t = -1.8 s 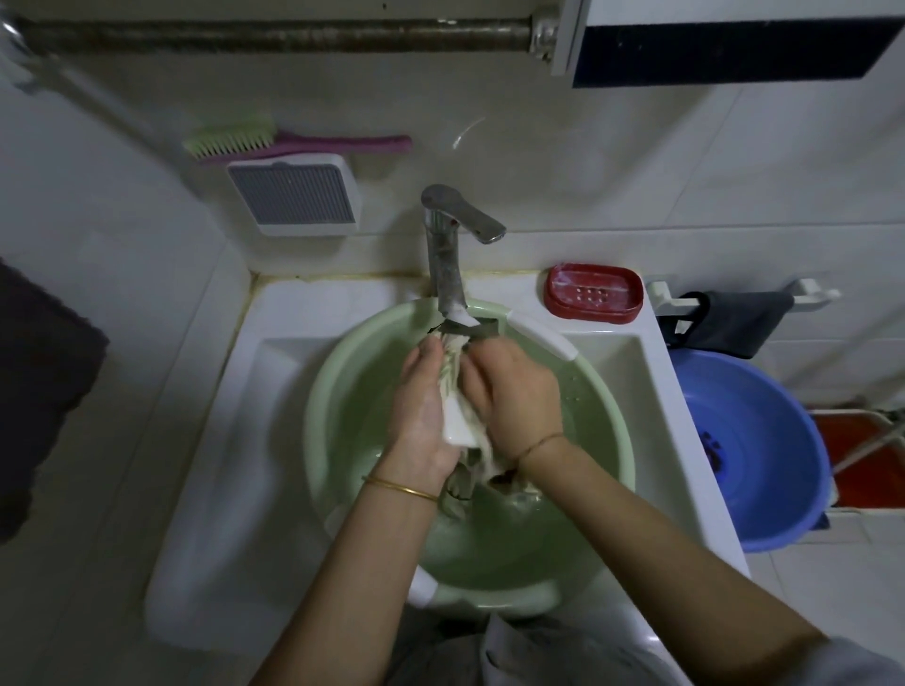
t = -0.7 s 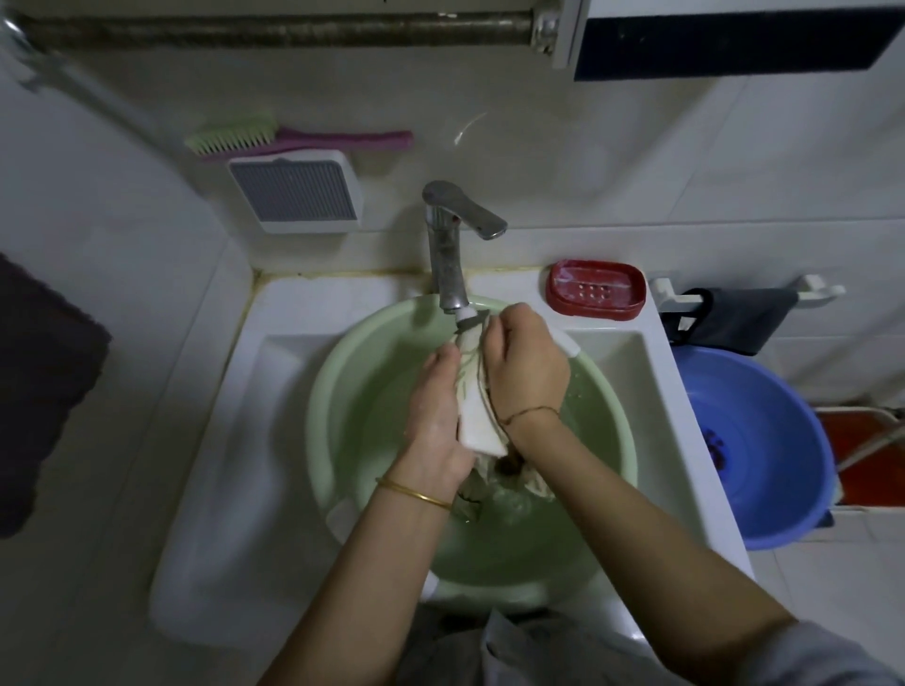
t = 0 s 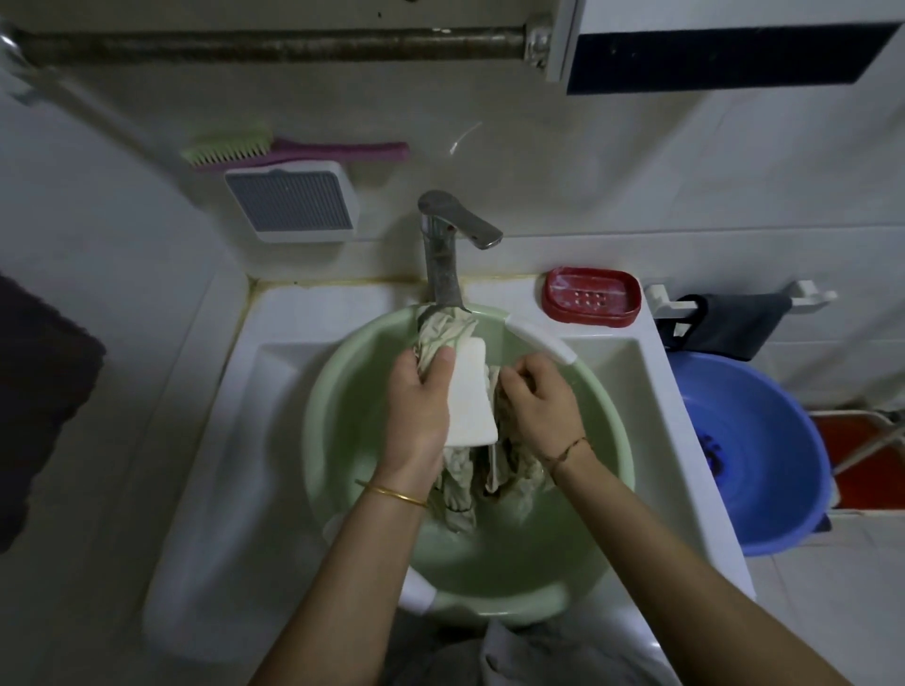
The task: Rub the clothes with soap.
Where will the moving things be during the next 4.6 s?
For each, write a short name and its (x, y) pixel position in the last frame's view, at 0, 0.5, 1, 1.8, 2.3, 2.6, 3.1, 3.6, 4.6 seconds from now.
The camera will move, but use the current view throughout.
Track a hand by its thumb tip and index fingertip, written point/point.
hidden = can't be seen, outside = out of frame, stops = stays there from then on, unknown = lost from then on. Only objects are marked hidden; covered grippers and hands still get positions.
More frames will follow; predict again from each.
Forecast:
white bar of soap: (468, 393) (495, 395) (559, 354) (587, 291) (597, 293) stops
cream garment with green print: (488, 455) (493, 460) (485, 431) (485, 412) (484, 418) (496, 431) (516, 491) (512, 492) (503, 430)
left hand: (443, 347)/(447, 349) (493, 322)/(478, 331) (497, 294)/(476, 325) (498, 327)/(491, 306) (431, 279)/(445, 307) (406, 353)/(408, 350) (494, 371)/(530, 390) (485, 367)/(507, 372) (480, 334)/(484, 345)
right hand: (504, 366)/(507, 381) (485, 384)/(491, 401) (558, 346)/(541, 348) (617, 294)/(625, 294) (500, 411)/(512, 404) (546, 354)/(546, 355) (476, 353)/(494, 387) (472, 369)/(472, 393) (493, 383)/(487, 362)

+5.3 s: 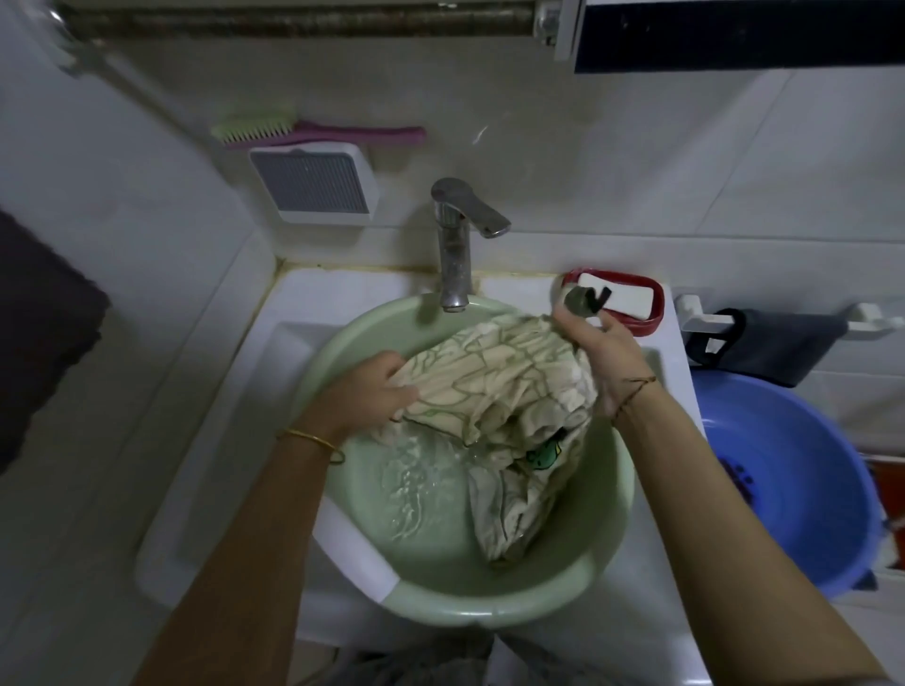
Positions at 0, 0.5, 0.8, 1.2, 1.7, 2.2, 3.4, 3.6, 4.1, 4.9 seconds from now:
cream garment with green print: (509, 407) (501, 472) (500, 469) (493, 435) (495, 404) (497, 474) (507, 498) (505, 475) (505, 476) (515, 492)
left hand: (421, 388)/(413, 382) (482, 353)/(513, 360) (495, 350)/(525, 360) (461, 364)/(461, 346) (436, 355)/(439, 344) (479, 358)/(502, 363) (458, 366)/(488, 363) (481, 358)/(512, 363) (475, 352)/(509, 366) (462, 350)/(503, 359)
right hand: (543, 311)/(552, 311) (472, 334)/(474, 362) (471, 342)/(478, 369) (478, 417)/(467, 404) (536, 326)/(541, 318) (461, 348)/(472, 373) (445, 356)/(456, 377) (467, 342)/(476, 361) (460, 337)/(467, 347) (432, 336)/(447, 366)

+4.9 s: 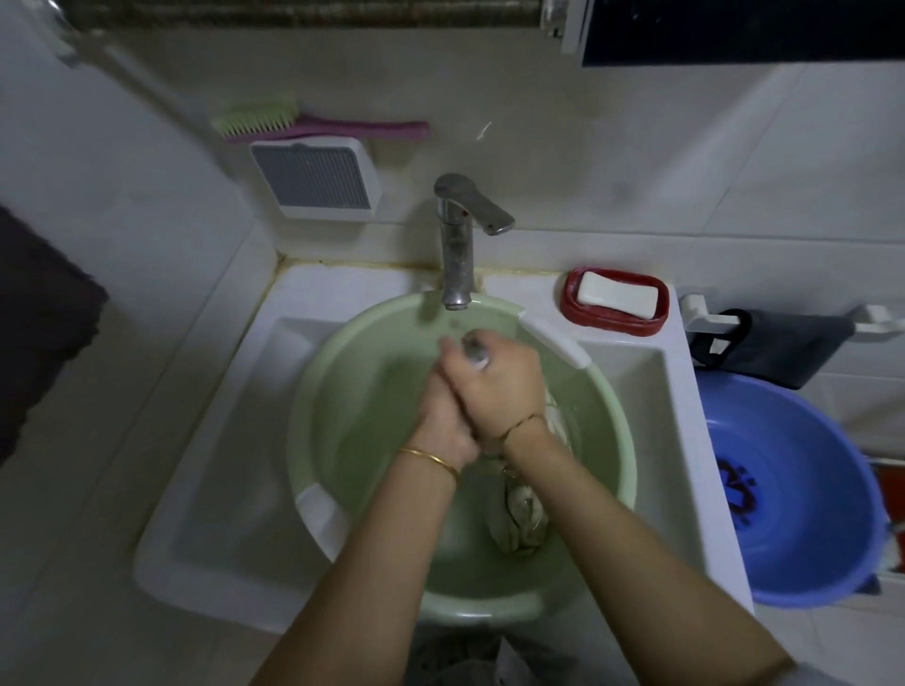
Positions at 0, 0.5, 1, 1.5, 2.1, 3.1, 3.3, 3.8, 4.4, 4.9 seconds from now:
cream garment with green print: (516, 492) (519, 499) (516, 473) (512, 417) (520, 489) (522, 491) (508, 505) (521, 493) (523, 505) (516, 449)
left hand: (463, 348)/(505, 358) (461, 353)/(491, 351) (480, 352)/(513, 356) (485, 383)/(488, 372) (475, 323)/(498, 346) (482, 338)/(506, 356) (464, 332)/(490, 346) (503, 350)/(510, 342) (487, 338)/(506, 336) (490, 358)/(511, 358)
right hand: (434, 333)/(449, 364) (452, 340)/(470, 369) (483, 324)/(492, 354) (527, 351)/(537, 324) (492, 327)/(497, 367) (485, 328)/(501, 372) (467, 344)/(475, 377) (519, 323)/(503, 322) (487, 330)/(485, 332) (498, 322)/(498, 336)

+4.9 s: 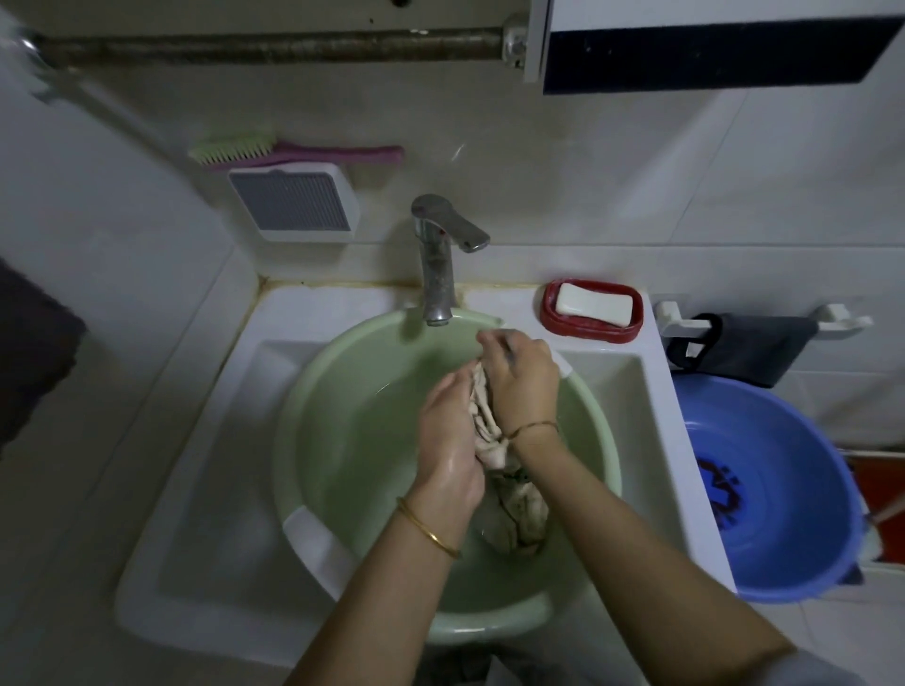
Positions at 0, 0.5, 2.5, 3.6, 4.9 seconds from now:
cream garment with green print: (502, 460) (482, 462) (495, 462) (489, 409) (495, 474)
left hand: (473, 372)/(493, 370) (455, 358)/(478, 354) (476, 367)/(486, 383) (457, 312)/(435, 333) (462, 351)/(493, 361)
right hand: (479, 336)/(479, 349) (455, 349)/(448, 341) (471, 320)/(491, 368) (506, 385)/(507, 368) (466, 323)/(474, 375)

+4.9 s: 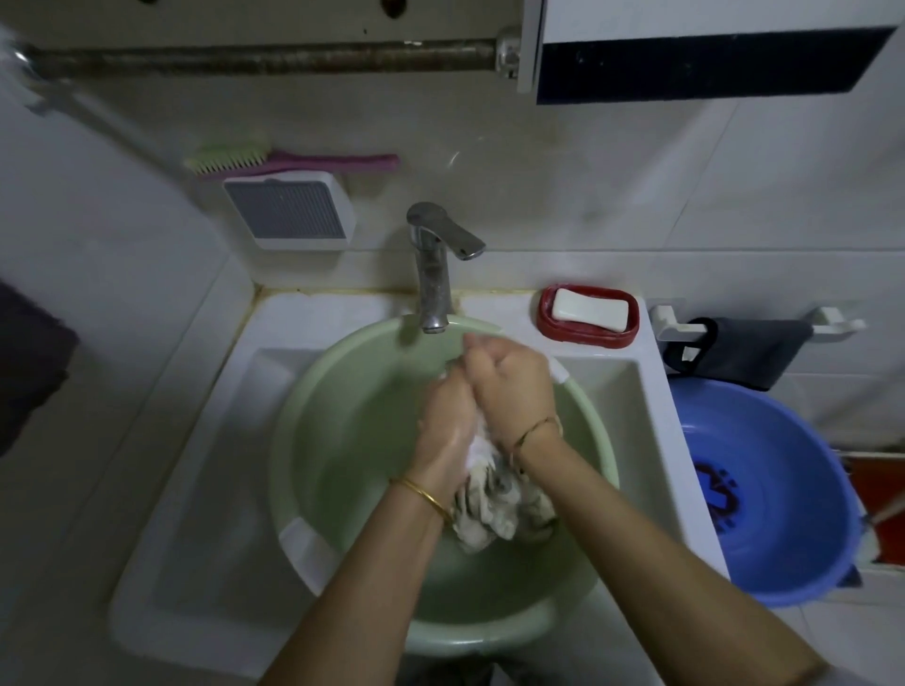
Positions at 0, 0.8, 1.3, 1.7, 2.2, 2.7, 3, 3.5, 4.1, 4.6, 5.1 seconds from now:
cream garment with green print: (492, 484) (475, 405) (476, 391) (473, 484) (494, 491) (490, 450) (478, 434) (517, 416) (492, 451) (485, 449) (466, 396)
left hand: (458, 360)/(490, 369) (479, 340)/(471, 357) (412, 358)/(399, 290) (442, 335)/(469, 361) (459, 372)/(484, 381) (495, 321)/(513, 368) (488, 307)/(483, 347) (473, 467)/(468, 431) (479, 355)/(502, 366) (478, 355)/(503, 365) (458, 318)/(434, 315)
right hand: (462, 332)/(470, 384) (483, 411)/(485, 386) (549, 360)/(552, 366) (423, 342)/(452, 390) (449, 351)/(478, 396) (486, 338)/(482, 353) (472, 367)/(471, 362) (588, 303)/(579, 311) (460, 323)/(472, 360) (466, 341)/(472, 375) (485, 343)/(481, 339)

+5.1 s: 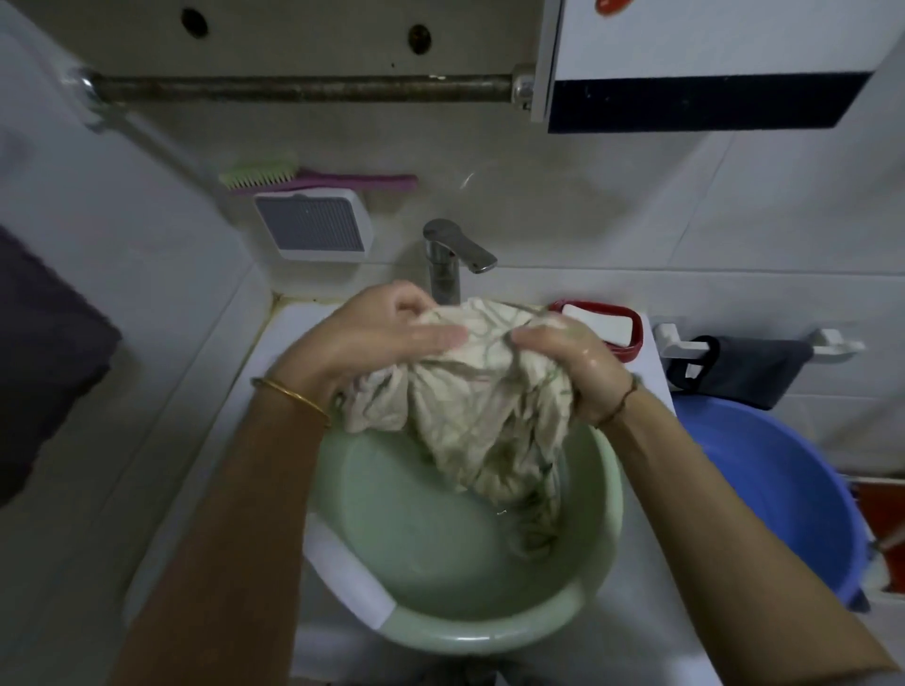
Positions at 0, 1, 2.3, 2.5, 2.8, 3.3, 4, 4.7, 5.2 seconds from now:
cream garment with green print: (478, 399) (548, 333) (481, 441) (473, 414) (459, 392) (450, 394) (474, 378) (502, 379) (479, 405)
left hand: (472, 325)/(450, 322) (500, 415)/(496, 386) (480, 350)/(501, 370) (466, 316)/(500, 357) (456, 306)/(463, 308) (447, 270)/(459, 305) (455, 313)/(438, 320) (474, 493)/(477, 432) (398, 354)/(392, 328)
right hand: (496, 349)/(492, 347) (586, 234)/(554, 239) (475, 313)/(477, 345) (503, 325)/(500, 334) (525, 387)/(519, 370) (480, 397)/(518, 338) (536, 355)/(508, 325) (507, 333)/(469, 323) (511, 417)/(513, 367)

